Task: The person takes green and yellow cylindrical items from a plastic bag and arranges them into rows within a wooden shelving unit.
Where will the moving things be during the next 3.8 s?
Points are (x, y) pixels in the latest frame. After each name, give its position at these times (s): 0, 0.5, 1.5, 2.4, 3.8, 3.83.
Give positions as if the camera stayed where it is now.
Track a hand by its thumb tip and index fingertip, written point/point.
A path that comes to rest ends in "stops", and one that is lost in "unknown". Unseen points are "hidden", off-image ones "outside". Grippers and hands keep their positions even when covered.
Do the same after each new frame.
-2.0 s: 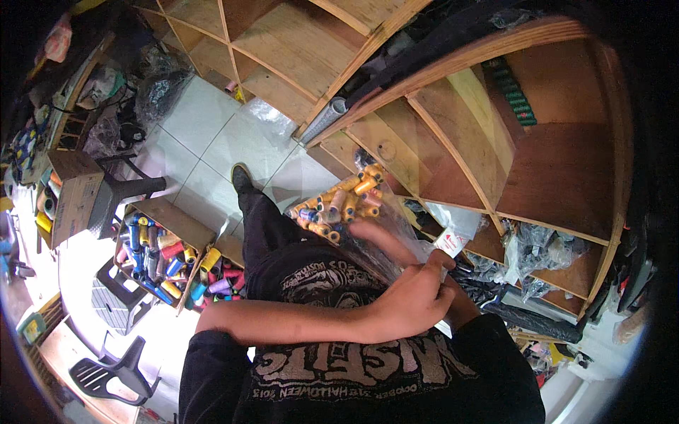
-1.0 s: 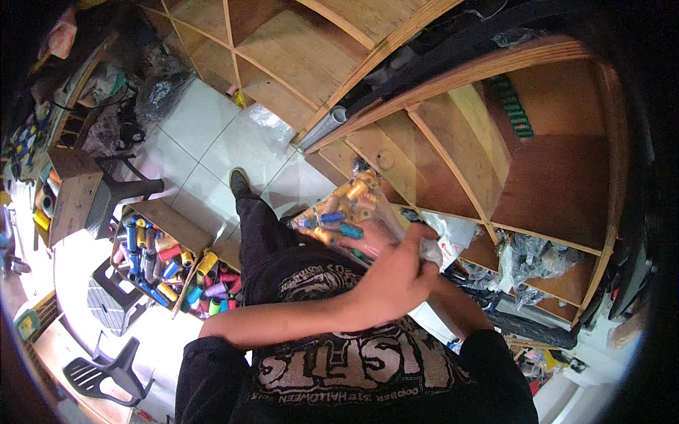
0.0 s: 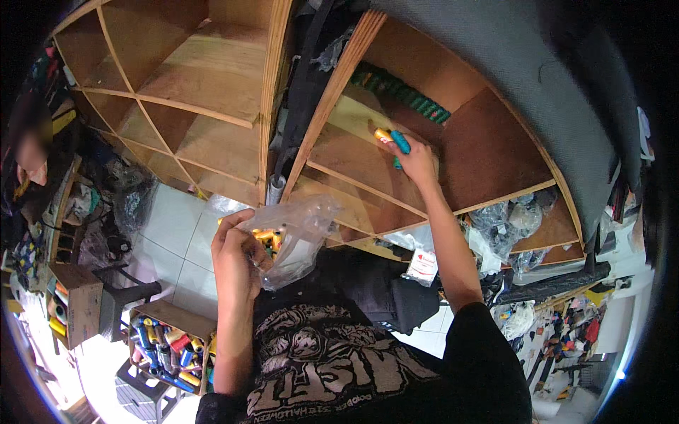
clear plastic bag of thread spools: (289, 242) (293, 240) (283, 238) (277, 233) stops
yellow thread spool: (383, 136) (383, 134) (388, 136) (397, 108) (398, 97) (398, 97)
green thread spool: (398, 162) (396, 159) (398, 159) (398, 159) (397, 148) (400, 140)
left hand: (243, 230)/(251, 213) (242, 228)/(251, 214) (230, 235)/(236, 220) stops
right hand: (391, 144)/(399, 137) (396, 138)/(405, 134) (386, 84)/(396, 74) (396, 111)/(400, 108) (398, 132)/(405, 138) (402, 125)/(407, 131)

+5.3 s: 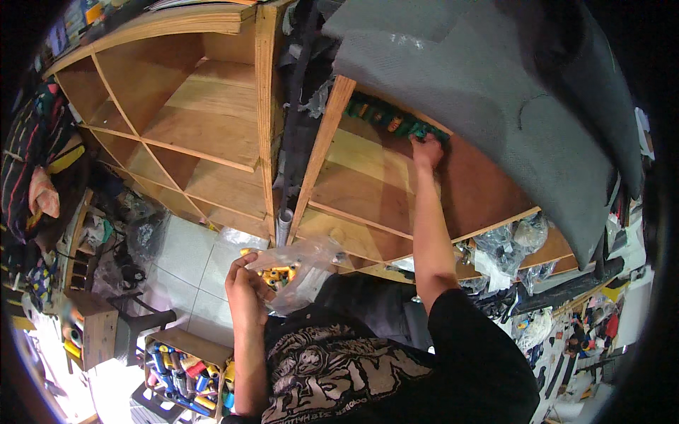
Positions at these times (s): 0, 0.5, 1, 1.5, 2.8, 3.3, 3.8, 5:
clear plastic bag of thread spools: (294, 273) (293, 274) (283, 283) (303, 284) (335, 289) (326, 283) (317, 280) (308, 278)
yellow thread spool: hidden hidden hidden hidden hidden (406, 198) (410, 174) (417, 136)
yellow thread spool: hidden hidden hidden hidden hidden hidden (388, 175) (394, 160)
left hand: (246, 269)/(255, 257) (249, 270)/(257, 259) (249, 267)/(258, 252) (282, 257)/(291, 239) (307, 268)/(318, 254) (291, 267)/(300, 251) (276, 264)/(286, 249) (264, 268)/(274, 255)
right hand: (412, 135)/(423, 134) (410, 133)/(421, 130) (293, 268)/(287, 266) (263, 287)/(259, 290) (316, 307)/(317, 303) (389, 178)/(392, 165) (378, 182)/(391, 163) (414, 132)/(422, 130)

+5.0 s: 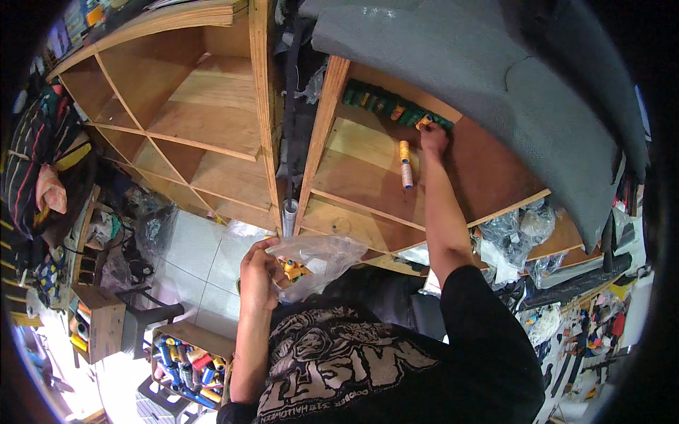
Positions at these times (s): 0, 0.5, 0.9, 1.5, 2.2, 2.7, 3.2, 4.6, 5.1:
yellow thread spool: (404, 151) (404, 151) (403, 149) (448, 135) (433, 129) (435, 129) hidden (433, 127) (433, 127)
pale pink thread spool: (406, 176) (406, 176) (406, 176) (406, 176) (406, 176) (406, 176) (406, 176) (442, 132) (437, 132)
right hand: (423, 122)/(431, 121) (414, 131)/(424, 139) (402, 146)/(412, 146) (434, 135)/(439, 135) (434, 132)/(441, 131) (430, 132)/(434, 132) (423, 129)/(426, 135) (443, 129)/(451, 130) (322, 242)/(317, 242)

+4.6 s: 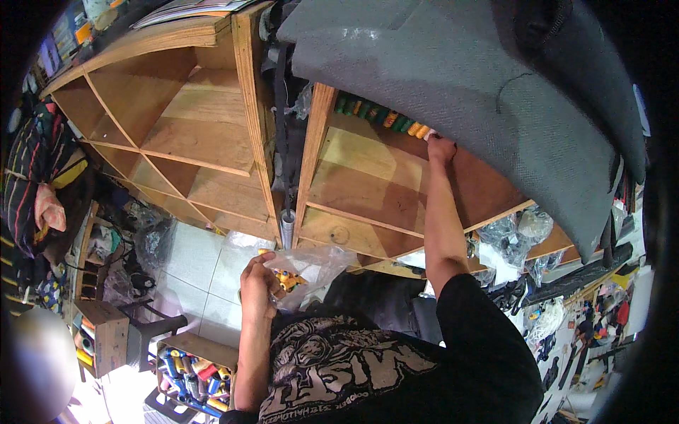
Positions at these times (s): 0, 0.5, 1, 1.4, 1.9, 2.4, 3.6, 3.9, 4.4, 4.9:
clear plastic bag of thread spools: (304, 276) (294, 278) (305, 277) (307, 278) (332, 279) (336, 287) (326, 288) (320, 283) (308, 270) (305, 269)
yellow thread spool: hidden hidden hidden hidden hidden hidden hidden (340, 305) (405, 196) (400, 190)
yellow thread spool: hidden hidden hidden hidden hidden hidden hidden (333, 283) (412, 167) (408, 164)
yellow thread spool: hidden hidden hidden hidden hidden hidden hidden (318, 297) (401, 173) (393, 165)
left hand: (261, 264)/(272, 256) (263, 267)/(272, 252) (290, 256)/(303, 237) (292, 247)/(304, 231) (321, 247)/(332, 235) (326, 255)/(337, 243) (302, 256)/(313, 245) (293, 257)/(306, 243) (276, 251)/(283, 238) (266, 251)/(274, 238)
right hand: (430, 131)/(439, 132) (314, 256)/(309, 256) (294, 281)/(291, 279) (298, 284)/(296, 282) (305, 290)/(302, 289) (305, 298)/(302, 295) (318, 307)/(313, 305) (342, 298)/(322, 290) (403, 181)/(398, 168) (404, 178)/(405, 155)

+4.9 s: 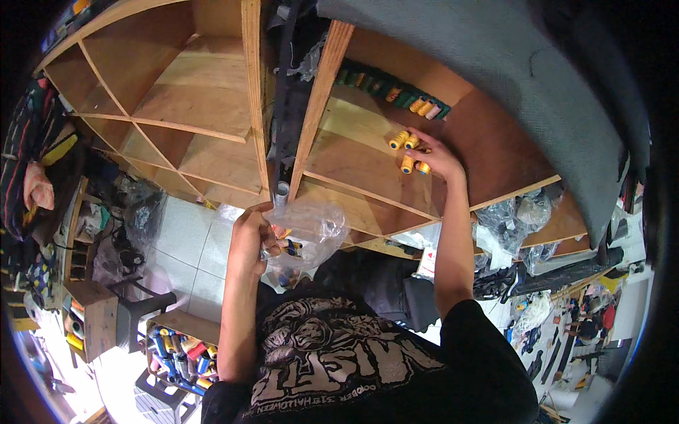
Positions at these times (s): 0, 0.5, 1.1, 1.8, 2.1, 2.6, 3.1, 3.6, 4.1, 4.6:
clear plastic bag of thread spools: (303, 240) (306, 240) (300, 236) (291, 234) (286, 233) (284, 233) (285, 233) (280, 239) (279, 234) (286, 237)
yellow thread spool: (422, 167) (436, 123) (410, 113) (445, 119) (437, 118) (441, 118) (441, 118) (441, 118) hidden hidden
yellow thread spool: (407, 163) (416, 165) (416, 165) (416, 165) (416, 165) (416, 165) (435, 148) (438, 124) hidden hidden
yellow thread spool: (413, 141) (403, 133) (403, 133) (403, 133) (403, 133) (403, 133) (403, 133) (403, 133) (403, 133) (425, 129)
yellow thread spool: (399, 139) (386, 129) stops
left hand: (264, 219)/(272, 207) (268, 220)/(276, 208) (260, 220)/(269, 207) (251, 218)/(261, 208) (247, 221)/(255, 210) (245, 218)/(253, 207) (243, 220)/(252, 209) stops
right hand: (409, 153)/(410, 131) (444, 125)/(444, 121) (413, 119)/(418, 112) (453, 115)/(454, 111) (448, 115)/(450, 110) (433, 135)/(438, 135) (440, 141)/(445, 140) (448, 117)/(453, 114) (431, 115)/(438, 119) (425, 124)/(432, 123)

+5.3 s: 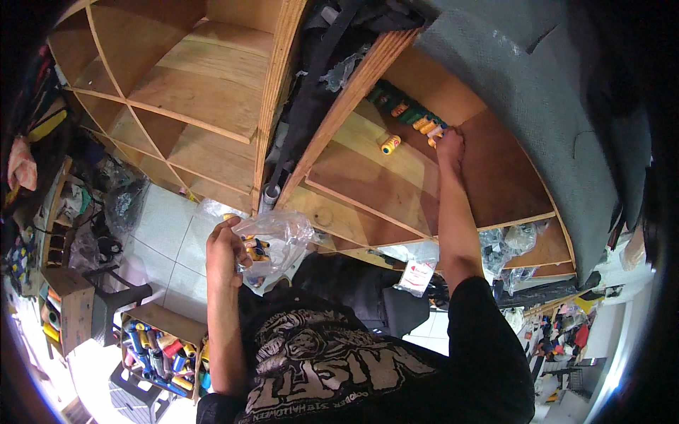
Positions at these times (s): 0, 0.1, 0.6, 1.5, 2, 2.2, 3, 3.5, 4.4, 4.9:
clear plastic bag of thread spools: (275, 247) (275, 245) (276, 244) (279, 249) (310, 257) (299, 265) (295, 270) (306, 254) (305, 239) (295, 236)
yellow thread spool: (390, 144) (390, 144) (397, 134) (428, 133) (431, 136) (431, 136) (431, 136) (431, 136) (431, 136) hidden
left hand: (230, 230)/(239, 220) (231, 229)/(241, 220) (231, 227)/(242, 218) (239, 233)/(247, 219) (292, 244)/(296, 219) (336, 267)/(340, 240) (291, 255)/(295, 239) (282, 211)/(288, 217) (274, 206)/(279, 210) (265, 206)/(268, 210)
right hand: (436, 138)/(445, 134) (441, 133)/(449, 128) (397, 145)/(397, 130) (433, 129)/(443, 125) (276, 267)/(270, 259) (289, 253)/(285, 237) (298, 287)/(296, 253) (401, 186)/(407, 166) (442, 157)/(439, 154) (432, 134)/(435, 137)

